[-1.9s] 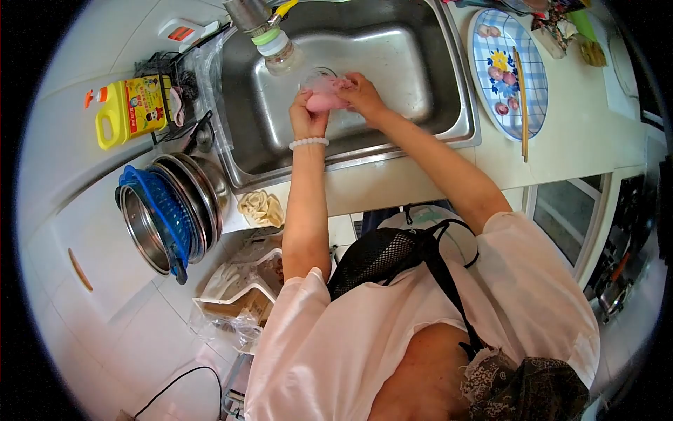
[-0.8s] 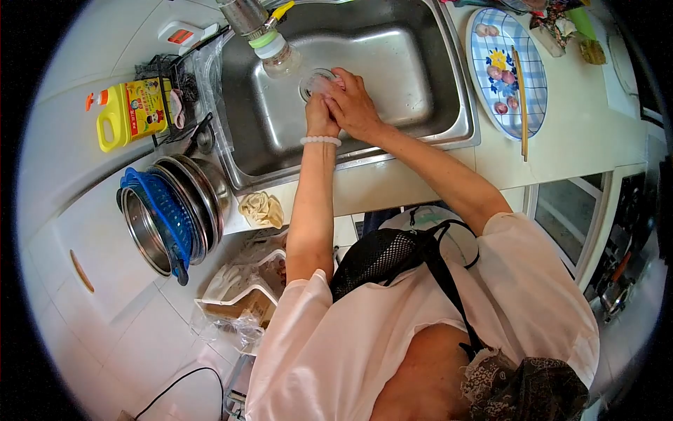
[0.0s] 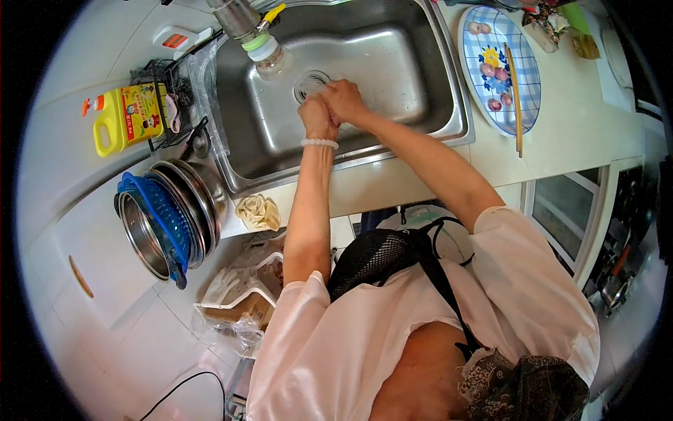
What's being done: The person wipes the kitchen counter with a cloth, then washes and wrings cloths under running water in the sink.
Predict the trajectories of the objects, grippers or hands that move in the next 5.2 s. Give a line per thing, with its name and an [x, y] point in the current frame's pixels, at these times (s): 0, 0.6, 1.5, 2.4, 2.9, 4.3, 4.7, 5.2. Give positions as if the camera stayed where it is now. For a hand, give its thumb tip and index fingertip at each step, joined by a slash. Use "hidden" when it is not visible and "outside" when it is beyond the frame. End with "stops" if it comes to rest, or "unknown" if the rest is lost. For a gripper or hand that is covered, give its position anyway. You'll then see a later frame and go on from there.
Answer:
pink cloth: [327, 102] [330, 103] [324, 97] [317, 90] [315, 89] [322, 106] [315, 98] [312, 93]
left hand: [319, 94]/[327, 92] [300, 95]/[321, 87] [303, 89]/[315, 80] [305, 83]/[314, 75] [318, 87]/[321, 82] [298, 95]/[316, 89] [284, 93]/[289, 91] [291, 98]/[297, 88]
right hand: [321, 92]/[326, 91] [340, 81]/[331, 80] [331, 79]/[324, 73] [314, 100]/[315, 70] [312, 87]/[320, 85] [331, 90]/[328, 88] [334, 78]/[328, 83] [324, 88]/[322, 74]

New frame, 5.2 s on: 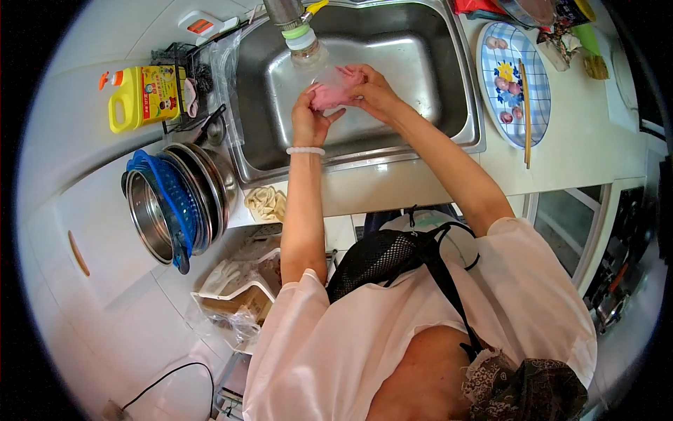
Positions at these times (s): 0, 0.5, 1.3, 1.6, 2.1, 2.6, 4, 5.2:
pink cloth: [334, 91] [341, 100] [338, 97] [334, 84] [333, 83] [350, 97] [340, 99] [352, 94]
left hand: [314, 93]/[320, 85] [307, 94]/[317, 90] [323, 83]/[337, 76] [330, 81]/[337, 75] [335, 83]/[340, 79] [328, 89]/[335, 85] [322, 81]/[335, 76] [332, 84]/[346, 78]
right hand: [347, 87]/[345, 73] [353, 82]/[346, 84] [345, 87]/[339, 79] [339, 91]/[332, 74] [334, 82]/[337, 84] [350, 76]/[344, 84] [339, 79]/[330, 75] [360, 73]/[353, 79]

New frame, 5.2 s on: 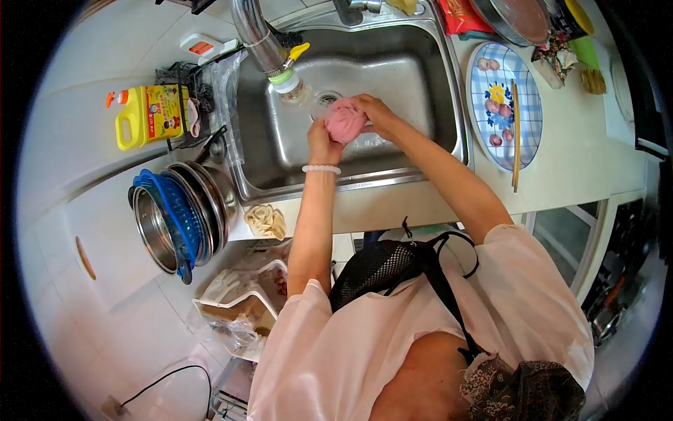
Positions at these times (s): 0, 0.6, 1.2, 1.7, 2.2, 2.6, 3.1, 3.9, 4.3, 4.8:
pink cloth: [344, 120] [329, 126] [324, 119] [325, 119] [335, 115] [329, 107] [329, 105] [331, 113] [326, 115] [330, 125]
left hand: [325, 111]/[339, 104] [299, 120]/[317, 112] [296, 113]/[308, 103] [307, 111]/[327, 104] [313, 103]/[328, 95] [312, 97]/[325, 91] [307, 91]/[319, 89] [320, 97]/[326, 97] [307, 111]/[321, 101] [311, 114]/[325, 104]
right hand: [352, 99]/[346, 104] [338, 116]/[332, 106] [332, 101]/[328, 108] [336, 113]/[335, 108] [341, 122]/[342, 110] [335, 123]/[337, 99] [339, 100]/[340, 90] [337, 100]/[333, 116] [330, 119]/[331, 102] [333, 133]/[335, 109]

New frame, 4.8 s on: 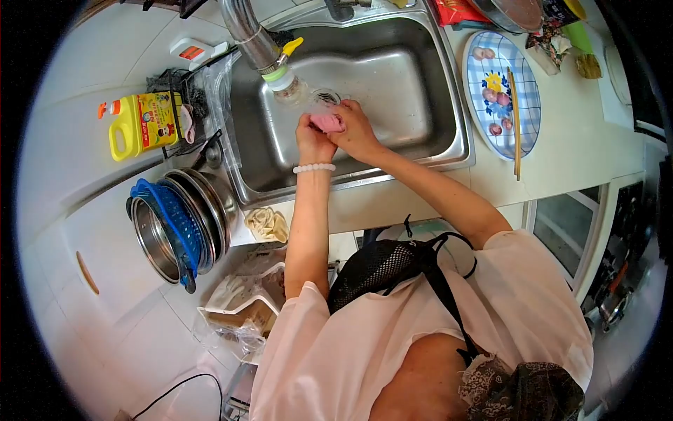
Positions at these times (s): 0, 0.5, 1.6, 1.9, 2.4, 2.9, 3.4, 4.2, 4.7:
pink cloth: [327, 122] [331, 123] [337, 110] [333, 117] [376, 106] [411, 86] [406, 43] [384, 123] [368, 131]
left hand: [307, 112]/[321, 101] [307, 109]/[322, 102] [317, 96]/[335, 94] [309, 105]/[326, 99] [351, 108]/[363, 95] [419, 102]/[423, 88] [428, 62]/[414, 54] [401, 140]/[393, 138] [382, 148]/[376, 147]
right hand: [331, 131]/[331, 106] [338, 104]/[337, 105] outside outside [393, 94]/[381, 86] [401, 68]/[405, 67] [393, 27]/[396, 30] [401, 109]/[365, 104] [380, 128]/[362, 123]

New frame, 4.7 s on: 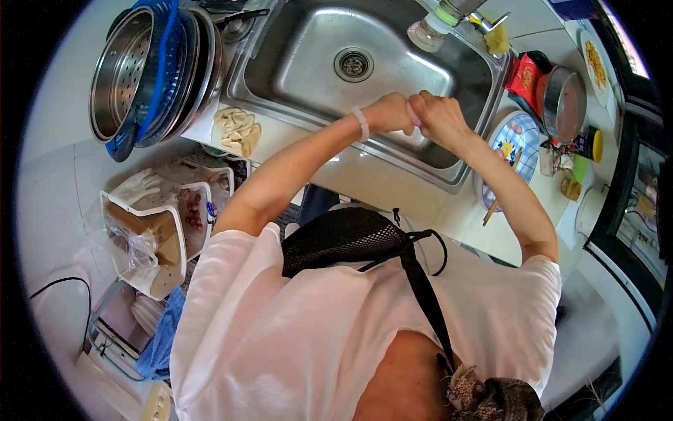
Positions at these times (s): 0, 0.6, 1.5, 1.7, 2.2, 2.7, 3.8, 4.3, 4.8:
pink cloth: [413, 113] [336, 93] [361, 99] [369, 118] [374, 112] [366, 106] [398, 130] [414, 144] [432, 146]
left hand: [414, 134]/[408, 129] [333, 91]/[327, 86] [366, 107]/[361, 107] [380, 133]/[374, 127] [376, 117]/[368, 113] [367, 105]/[358, 96] [385, 142]/[381, 117] [413, 147]/[406, 149] [420, 138]/[417, 131]
right hand: [423, 117]/[414, 103] [328, 105]/[336, 111] [381, 120]/[372, 90] [381, 118]/[367, 98] [377, 116]/[376, 103] [359, 118]/[361, 123] [409, 138]/[402, 118] [438, 143]/[432, 127] [443, 144]/[447, 131]

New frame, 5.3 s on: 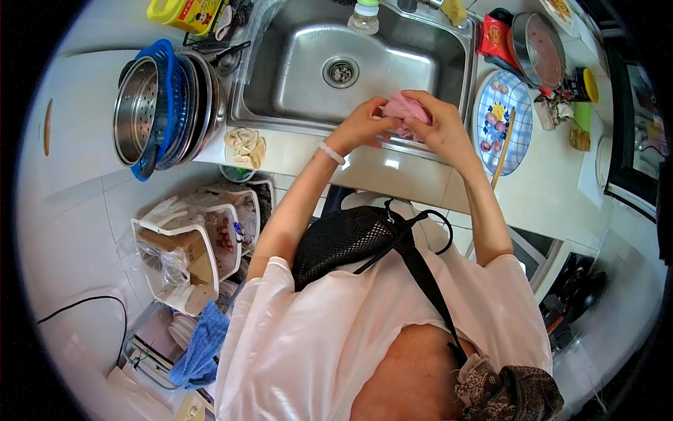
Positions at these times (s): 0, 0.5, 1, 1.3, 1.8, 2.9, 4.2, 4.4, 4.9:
pink cloth: [405, 112] [409, 110] [409, 100] [401, 93] [399, 90] [404, 94] [411, 111] [418, 73] outside
left hand: [399, 120]/[395, 112] [356, 110]/[356, 106] [418, 130]/[420, 114] [392, 82]/[404, 83] [394, 100]/[385, 64] [392, 82]/[413, 75] [408, 71]/[412, 68] outside unknown
right hand: [413, 120]/[408, 95] [434, 97]/[427, 90] [421, 109]/[412, 79] [425, 100]/[418, 77] [436, 85]/[428, 71] [476, 87]/[441, 105] [420, 80]/[406, 85] [465, 77]/[443, 77] unknown

